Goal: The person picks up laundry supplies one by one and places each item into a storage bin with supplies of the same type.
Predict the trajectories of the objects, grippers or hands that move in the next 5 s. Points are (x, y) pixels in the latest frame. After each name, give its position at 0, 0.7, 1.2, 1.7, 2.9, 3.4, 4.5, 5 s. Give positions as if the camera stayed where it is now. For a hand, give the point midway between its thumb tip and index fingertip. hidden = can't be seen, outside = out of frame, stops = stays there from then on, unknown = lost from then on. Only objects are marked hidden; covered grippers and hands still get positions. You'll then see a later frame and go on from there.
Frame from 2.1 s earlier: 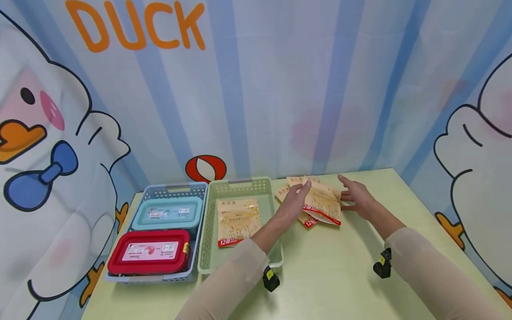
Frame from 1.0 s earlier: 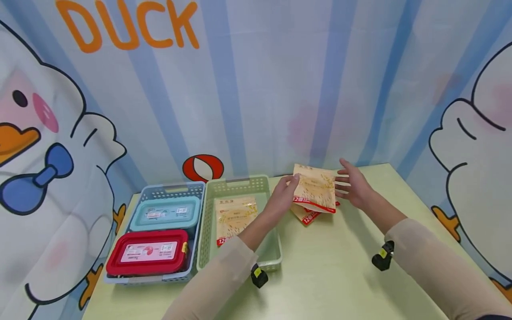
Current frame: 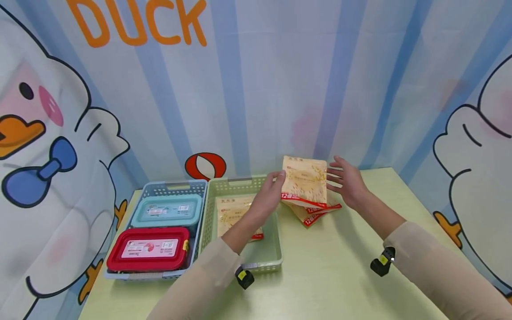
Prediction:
cream packet with red stripe: (305, 180) (295, 176) (286, 177) (277, 178) (254, 184) (246, 186) (242, 201) (241, 209)
left hand: (281, 171) (272, 168) (262, 168) (254, 171) (232, 179) (228, 181) (228, 195) (228, 202)
right hand: (326, 160) (317, 156) (310, 155) (303, 155) (283, 158) (272, 160) (259, 176) (253, 181)

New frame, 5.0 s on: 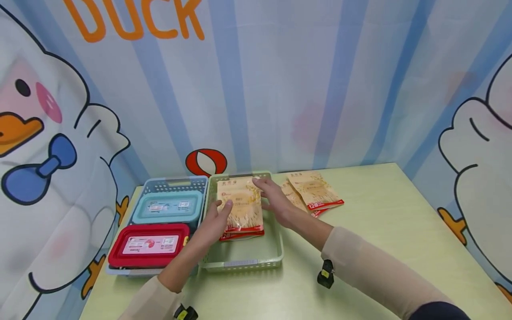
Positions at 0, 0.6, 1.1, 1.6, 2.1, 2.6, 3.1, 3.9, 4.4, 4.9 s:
left hand: (228, 199) (229, 202) (229, 204) (228, 202) (231, 198) (230, 181) (238, 174) (240, 172) (239, 170) (246, 169)
right hand: (253, 178) (249, 184) (246, 187) (245, 188) (245, 187) (247, 182) (251, 180) (265, 167) (273, 163) (283, 160)

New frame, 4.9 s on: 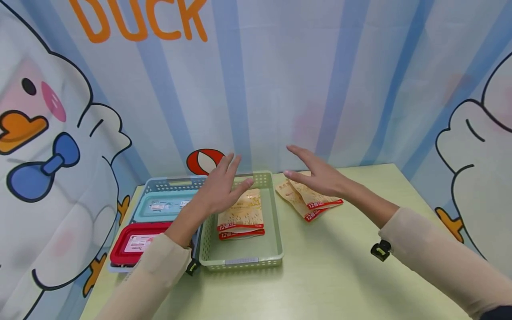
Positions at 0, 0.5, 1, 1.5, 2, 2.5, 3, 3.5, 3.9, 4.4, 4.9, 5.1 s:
cream packet with red stripe: (316, 196) (316, 196) (316, 196) (316, 196) (316, 196) (316, 196) (310, 183) (312, 183) (311, 183) (311, 187) (308, 181) (306, 175)
left hand: (247, 168) (266, 169) (286, 167) (290, 173) (298, 180) (302, 181) (304, 181) (303, 182) (303, 181) (297, 182) (298, 180) (297, 176)
right hand: (284, 160) (292, 156) (302, 156) (314, 161) (316, 172) (322, 175) (322, 179) (320, 174) (319, 173) (321, 176) (322, 169) (322, 165)

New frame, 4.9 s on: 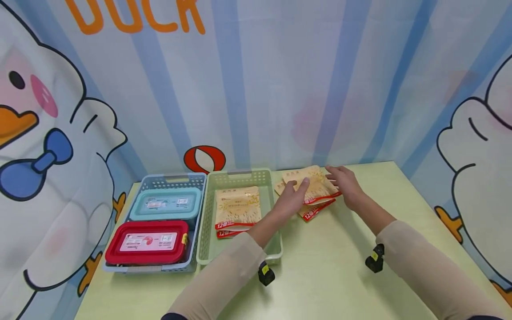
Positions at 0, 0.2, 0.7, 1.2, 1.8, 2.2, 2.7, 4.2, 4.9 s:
cream packet with red stripe: (312, 185) (311, 179) (309, 173) (306, 171) (299, 168) (292, 165) (280, 166) (255, 179) (250, 178)
left hand: (298, 178) (297, 174) (292, 167) (290, 164) (282, 163) (274, 163) (261, 164) (234, 176) (231, 174)
right hand: (322, 167) (322, 163) (320, 159) (318, 157) (312, 155) (305, 153) (296, 154) (274, 165) (271, 165)

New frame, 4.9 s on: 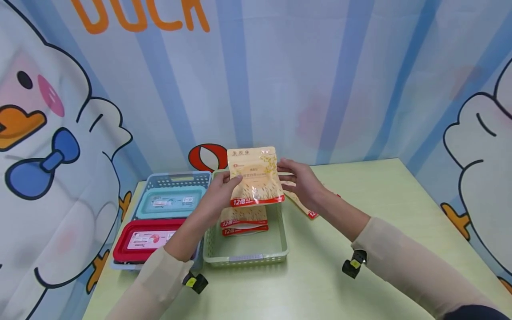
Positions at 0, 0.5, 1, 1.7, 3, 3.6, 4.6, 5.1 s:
cream packet with red stripe: (255, 176) (248, 178) (243, 187) (243, 195) (245, 199) stops
left hand: (236, 173) (232, 173) (237, 180) (237, 187) (235, 190) (237, 173) (249, 163) (268, 171)
right hand: (276, 163) (270, 165) (260, 174) (257, 179) (254, 182) (258, 175) (271, 168) (280, 163)

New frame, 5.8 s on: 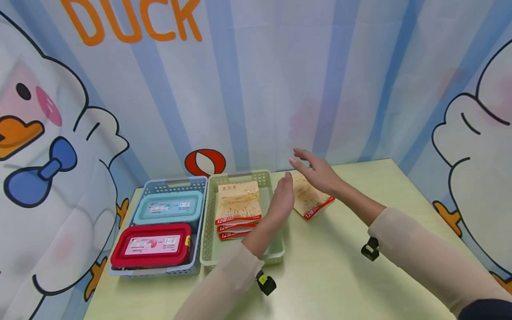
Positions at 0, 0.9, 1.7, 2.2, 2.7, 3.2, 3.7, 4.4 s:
cream packet with red stripe: (307, 197) (307, 197) (307, 197) (307, 180) (307, 180) (309, 180) (310, 173) (304, 153)
left hand: (285, 172) (282, 183) (282, 184) (283, 185) (284, 185) (285, 183) (291, 175) (279, 163)
right hand: (289, 156) (307, 163) (309, 174) (308, 177) (309, 177) (310, 173) (317, 167) (315, 156)

